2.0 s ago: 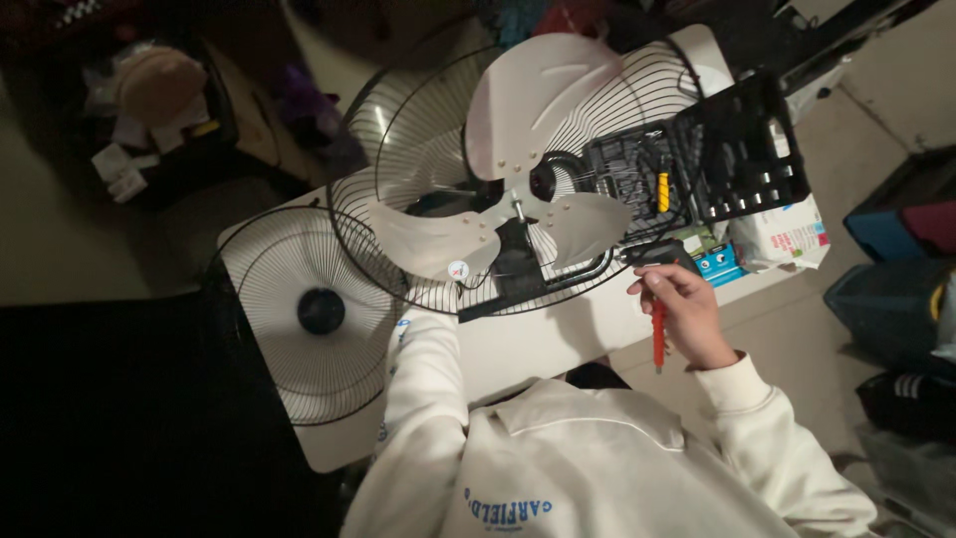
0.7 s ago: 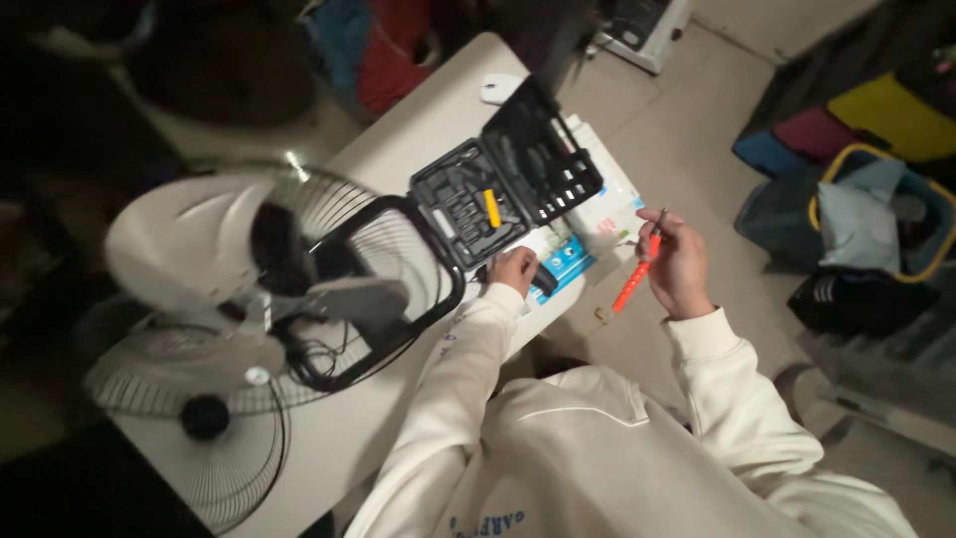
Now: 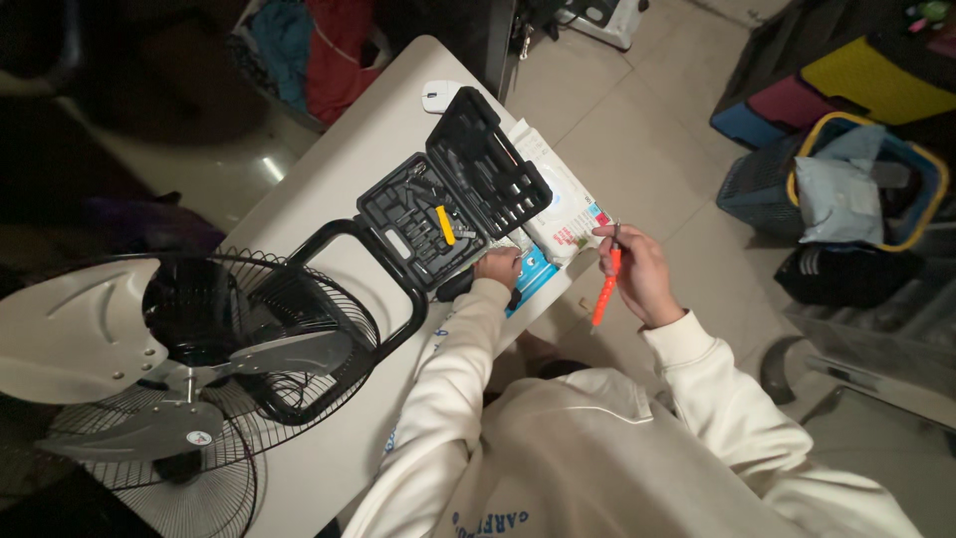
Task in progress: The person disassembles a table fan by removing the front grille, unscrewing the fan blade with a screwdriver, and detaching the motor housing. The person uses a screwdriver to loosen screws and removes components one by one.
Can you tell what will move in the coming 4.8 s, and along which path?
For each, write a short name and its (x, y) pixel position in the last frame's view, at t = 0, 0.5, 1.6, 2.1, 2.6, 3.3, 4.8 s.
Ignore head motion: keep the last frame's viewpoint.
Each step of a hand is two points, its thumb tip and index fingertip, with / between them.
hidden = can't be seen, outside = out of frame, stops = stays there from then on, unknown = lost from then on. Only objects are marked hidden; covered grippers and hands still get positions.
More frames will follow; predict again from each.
orange flexible screwdriver shaft: (606, 290) (607, 288) (404, 365) (370, 402) (366, 411) stops
silver three-blade fan propeller: (182, 377) (182, 377) (182, 377) (182, 377) (180, 385) (161, 423) (155, 484)
left hand: (519, 257)/(516, 256) (518, 261)/(513, 262) (395, 378)/(392, 372) (378, 415)/(366, 398) (177, 418)/(122, 409) (160, 434)/(135, 438) (167, 477)/(161, 477)
right hand: (622, 235)/(599, 233) (624, 234)/(600, 232) (438, 287)/(438, 284) (240, 402)/(220, 374) (264, 356)/(266, 346) (248, 387)/(250, 378) outside/(136, 536)

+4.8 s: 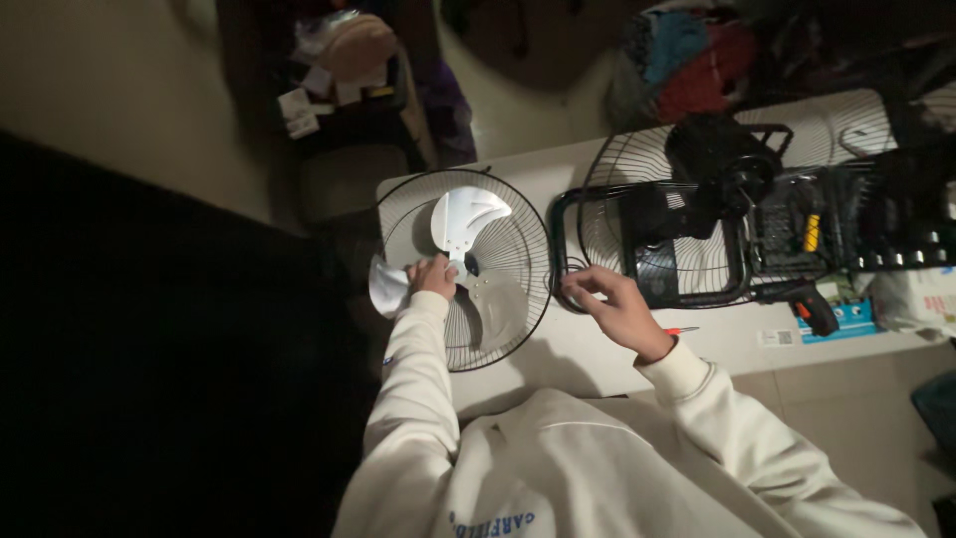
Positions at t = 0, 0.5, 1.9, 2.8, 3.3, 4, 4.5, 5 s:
silver three-blade fan propeller: (453, 266) (462, 259) (514, 270) stops
black fan head with rear wire grille: (732, 173) (732, 173) (758, 171) (760, 166) (759, 163) (769, 160) (761, 165) (754, 164)
black plastic grille lock nut: (745, 187) (745, 187) (808, 185) (814, 186) (809, 189) (831, 184) (810, 190) (796, 187)
left hand: (454, 269)/(448, 266) (461, 259)/(452, 253) (737, 241)/(753, 164) (744, 240)/(751, 166) (741, 234)/(759, 165) (741, 215)/(760, 177) (741, 197)/(765, 178) (744, 195)/(755, 176)
right hand: (571, 291)/(565, 282) (617, 299)/(610, 290) (765, 227)/(765, 188) (798, 214)/(775, 196) (787, 217)/(785, 206) (795, 214)/(799, 174) (756, 212)/(783, 179) (735, 200)/(767, 186)

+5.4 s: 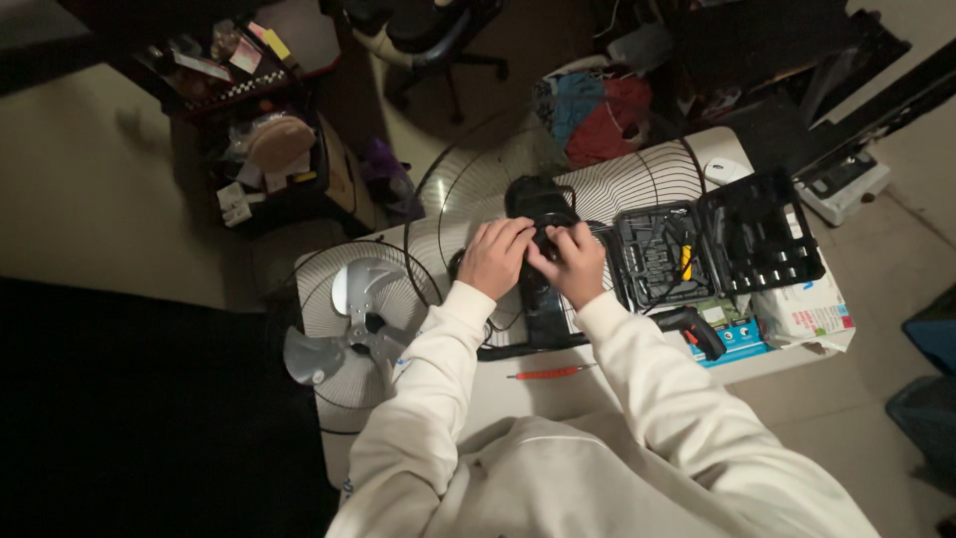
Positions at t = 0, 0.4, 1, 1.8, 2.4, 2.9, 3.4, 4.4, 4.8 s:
black plastic grille lock nut: (550, 236) (548, 232) (544, 231) (541, 234) (541, 232) (545, 240) (545, 242) (539, 239) (529, 243)
left hand: (524, 249)/(530, 230) (521, 250)/(528, 229) (539, 279)/(524, 237) (536, 283)/(524, 225) (536, 280)/(523, 222) (532, 262)/(522, 235) (514, 248)/(520, 232) (515, 251)/(516, 231) (508, 259)/(507, 238)
right hand: (531, 244)/(550, 233) (552, 267)/(536, 231) (550, 264)/(534, 236) (551, 262)/(533, 235) (547, 252)/(526, 234) (557, 261)/(562, 232) (540, 264)/(562, 239) (556, 248)/(546, 234) (537, 255)/(525, 244)

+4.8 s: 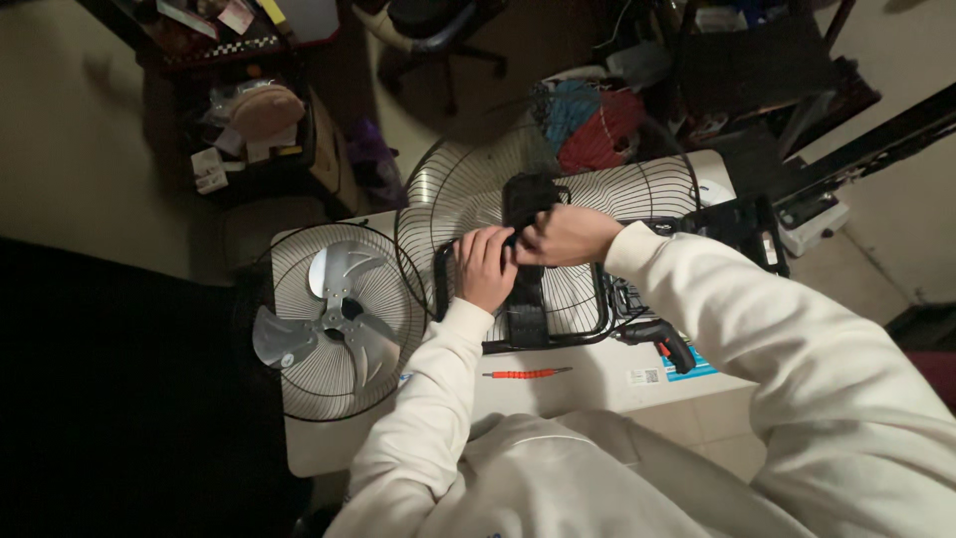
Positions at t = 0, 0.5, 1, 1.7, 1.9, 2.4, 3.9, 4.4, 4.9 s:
black fan head with rear wire grille: (535, 215) (535, 218) (547, 221) (546, 221) (543, 223) (542, 229) (548, 227) (549, 220) (554, 220)
black plastic grille lock nut: (530, 238) (532, 242) (543, 243) (542, 241) (542, 241) (540, 246) (547, 247) (550, 242) (554, 243)
left hand: (508, 252)/(509, 230) (495, 236)/(498, 217) (526, 210)/(522, 171) (549, 195)/(537, 176) (551, 195)/(539, 176) (549, 195)/(537, 177) (544, 208)/(541, 173) (524, 249)/(533, 229) (519, 245)/(529, 230)
right hand: (537, 251)/(527, 238) (539, 269)/(535, 263) (543, 271)/(546, 267) (534, 272)/(541, 250) (525, 261)/(556, 244) (518, 252)/(558, 261) (527, 247)/(557, 235) (555, 264)/(562, 229) (558, 263)/(563, 235)

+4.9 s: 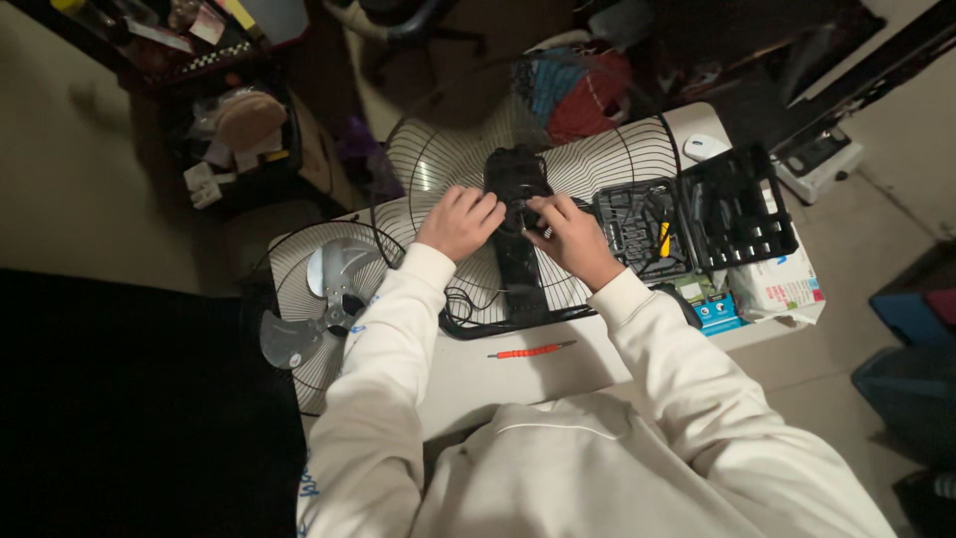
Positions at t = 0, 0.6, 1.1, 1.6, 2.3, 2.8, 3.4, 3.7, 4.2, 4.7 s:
black plastic grille lock nut: (523, 215) (518, 221) (519, 216) (512, 206) (508, 213) (502, 217) (502, 211) (500, 215) (509, 221) (517, 219)
left hand: (487, 221)/(496, 204) (498, 226)/(498, 214) (523, 235)/(501, 207) (521, 226)/(524, 197) (520, 232)/(529, 214) (520, 235)/(520, 206) (521, 235)/(524, 212) (515, 236)/(520, 214) (506, 240)/(492, 210) (511, 238)/(499, 211)
right hand: (529, 235)/(530, 206) (533, 236)/(534, 210) (555, 231)/(541, 205) (644, 172)/(641, 139) (650, 185)/(628, 145) (650, 186)/(626, 149) (645, 186)/(621, 161) (643, 186)/(620, 160) (628, 223)/(619, 198) (536, 232)/(532, 209)

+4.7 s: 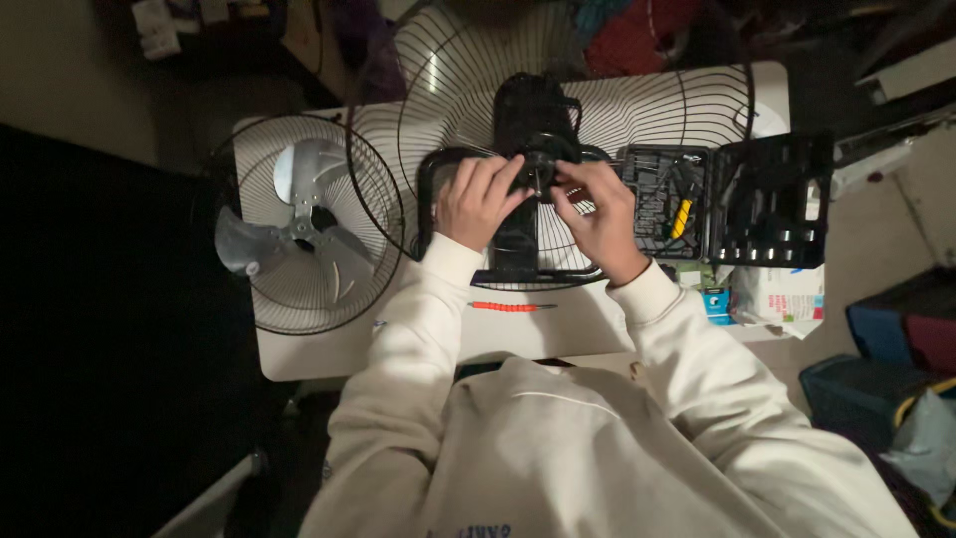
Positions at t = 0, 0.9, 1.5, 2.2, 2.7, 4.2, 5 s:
right hand: (555, 190)/(559, 162) (549, 203)/(574, 170) (548, 201)/(574, 170) (541, 200)/(531, 156) (530, 213)/(528, 182) (542, 202)/(530, 172) (536, 210)/(532, 184)

